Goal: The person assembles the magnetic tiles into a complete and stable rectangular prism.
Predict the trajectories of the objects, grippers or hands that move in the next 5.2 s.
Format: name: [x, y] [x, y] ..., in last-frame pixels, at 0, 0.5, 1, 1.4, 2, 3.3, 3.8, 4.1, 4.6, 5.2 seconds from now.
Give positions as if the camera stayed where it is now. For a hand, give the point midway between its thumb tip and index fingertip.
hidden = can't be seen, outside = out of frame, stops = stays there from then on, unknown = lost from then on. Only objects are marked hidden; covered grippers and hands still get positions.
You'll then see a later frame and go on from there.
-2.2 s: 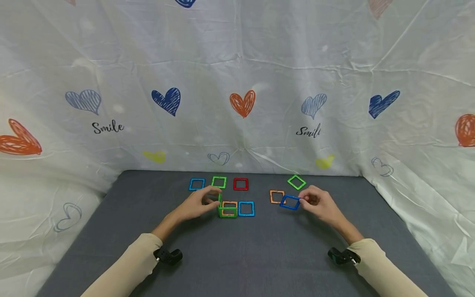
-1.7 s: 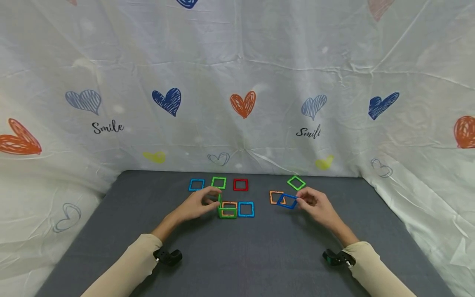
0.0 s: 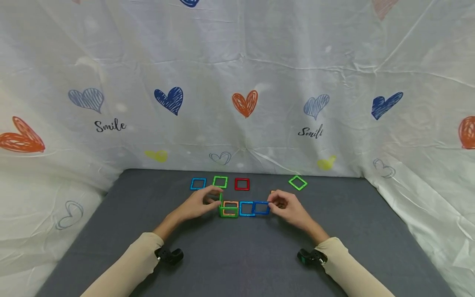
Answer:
dark blue square magnetic tile: [261, 208] [253, 212] [250, 214] stops
left hand: [220, 198] [220, 197] [220, 198] [220, 198] [219, 198] [220, 198] [220, 197] [218, 199] [214, 208] [218, 208]
right hand: [267, 205] [258, 209] [256, 209] [254, 210] [253, 210] [252, 213] [258, 210] stops

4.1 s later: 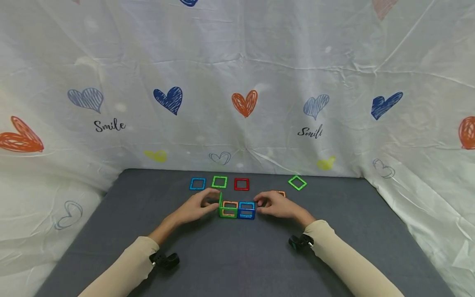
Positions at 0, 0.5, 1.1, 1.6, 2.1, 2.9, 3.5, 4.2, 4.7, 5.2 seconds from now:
dark blue square magnetic tile: [246, 214] [246, 214] [247, 215] [244, 221] [242, 222] [237, 223] [234, 220] [231, 216] stops
multicolored magnetic tile assembly: [236, 209] [236, 209] [238, 209] [240, 211] [241, 211] [243, 212] [244, 213] [242, 213] [243, 214] [246, 216]
left hand: [218, 199] [214, 208] [218, 208] [221, 206] [223, 203] [227, 203] [235, 200] [226, 216] [226, 220] [229, 222]
right hand: [255, 207] [253, 207] [255, 209] [258, 217] [258, 222] [258, 230] [253, 233] [259, 208] [255, 208] [262, 217]

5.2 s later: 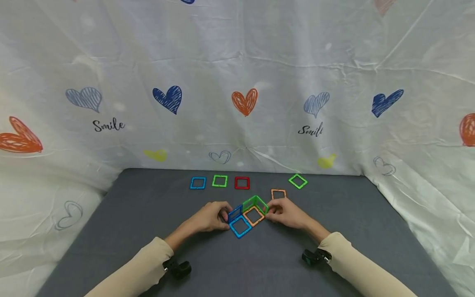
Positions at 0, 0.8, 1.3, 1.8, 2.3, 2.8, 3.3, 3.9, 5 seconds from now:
dark blue square magnetic tile: [235, 214] [239, 212] [242, 208] [245, 204] stops
multicolored magnetic tile assembly: [247, 215] [251, 217] [252, 215] [255, 212] stops
left hand: [229, 221] [233, 215] [231, 212] [234, 207] [235, 206] [236, 205] [234, 206] [220, 207] [198, 185]
right hand: [263, 216] [267, 224] [268, 227] [268, 226] [268, 224] stops

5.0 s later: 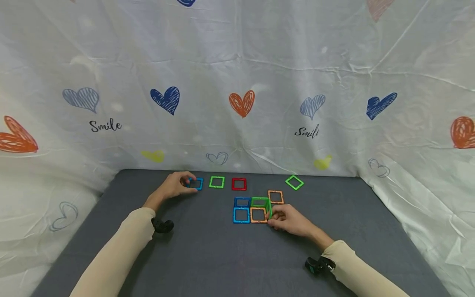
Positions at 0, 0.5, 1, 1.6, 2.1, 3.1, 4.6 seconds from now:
blue square magnetic tile: [195, 184] [195, 184] [194, 184] [185, 182] [186, 186] [199, 197] [229, 209]
left hand: [195, 186] [193, 189] [191, 190] [182, 182] [182, 182] [196, 192] [228, 205]

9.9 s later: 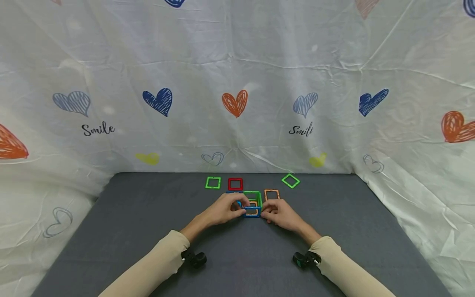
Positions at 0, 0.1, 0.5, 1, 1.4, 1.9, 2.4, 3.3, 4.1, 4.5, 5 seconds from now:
green square magnetic tile: [213, 182] [213, 182] [213, 182] [213, 182] [213, 182] [213, 182] [213, 182] [213, 183] [211, 184] [207, 187] [202, 188]
left hand: [246, 211] [246, 211] [246, 211] [239, 209] [228, 208] [210, 203] [206, 196] [212, 186] [210, 191] [205, 192] [200, 191]

